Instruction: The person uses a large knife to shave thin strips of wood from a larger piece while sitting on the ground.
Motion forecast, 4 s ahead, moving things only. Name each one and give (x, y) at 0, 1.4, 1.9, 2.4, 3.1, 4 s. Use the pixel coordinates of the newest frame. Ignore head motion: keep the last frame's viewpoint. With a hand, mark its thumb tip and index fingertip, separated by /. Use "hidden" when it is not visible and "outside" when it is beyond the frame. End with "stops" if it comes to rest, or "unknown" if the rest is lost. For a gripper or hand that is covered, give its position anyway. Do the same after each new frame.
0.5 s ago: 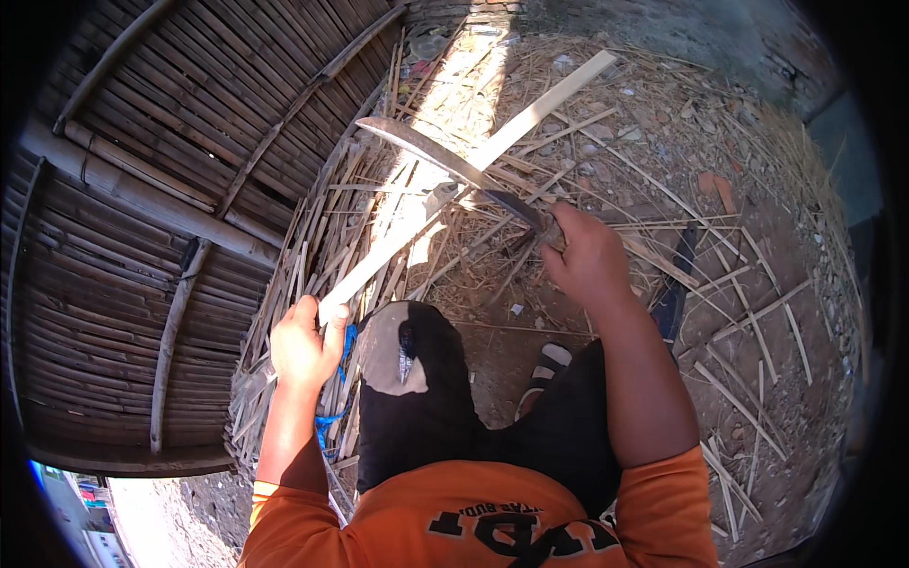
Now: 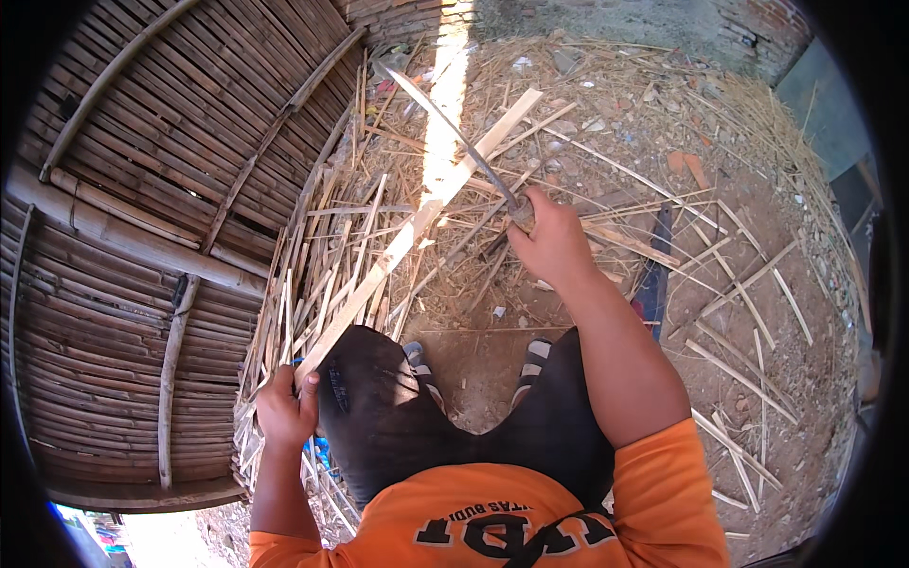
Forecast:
large machete knife: (463, 145) (360, 293) (341, 348) (343, 366) (418, 182) (357, 262)
long flat bamboo strip: (420, 222) (362, 304) (382, 284) (389, 272) (407, 282) (380, 261)
left hand: (316, 373)/(298, 387) (316, 438)/(328, 467) (328, 428)/(324, 447) (324, 421)/(313, 436) (334, 410)/(318, 420) (332, 405)/(344, 436)
right hand: (506, 237)/(513, 210) (447, 300)/(440, 286) (432, 327)/(418, 307) (432, 328)/(424, 313) (423, 286)/(432, 269) (447, 290)/(441, 270)

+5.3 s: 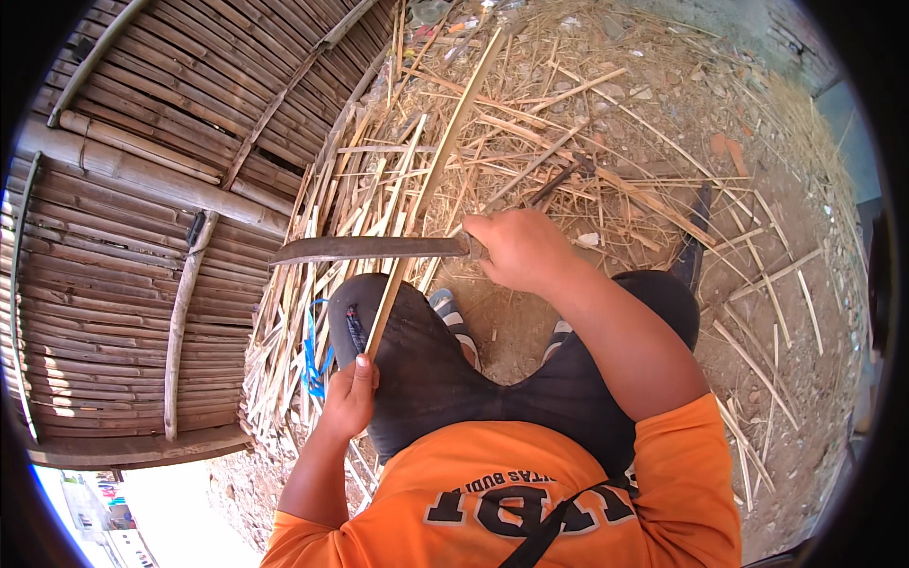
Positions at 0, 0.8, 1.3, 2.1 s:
large machete knife: (386, 247) (404, 207) (397, 233) (453, 163)
long flat bamboo strip: (425, 195) (421, 202) (432, 205) (412, 232)
left hand: (363, 354)/(374, 389) (363, 367)/(373, 396) (364, 369)/(373, 396) (349, 385)/(355, 405)
right hand: (486, 254)/(480, 240) (497, 234)/(492, 216) (494, 239)/(494, 221) (533, 200)/(532, 182)

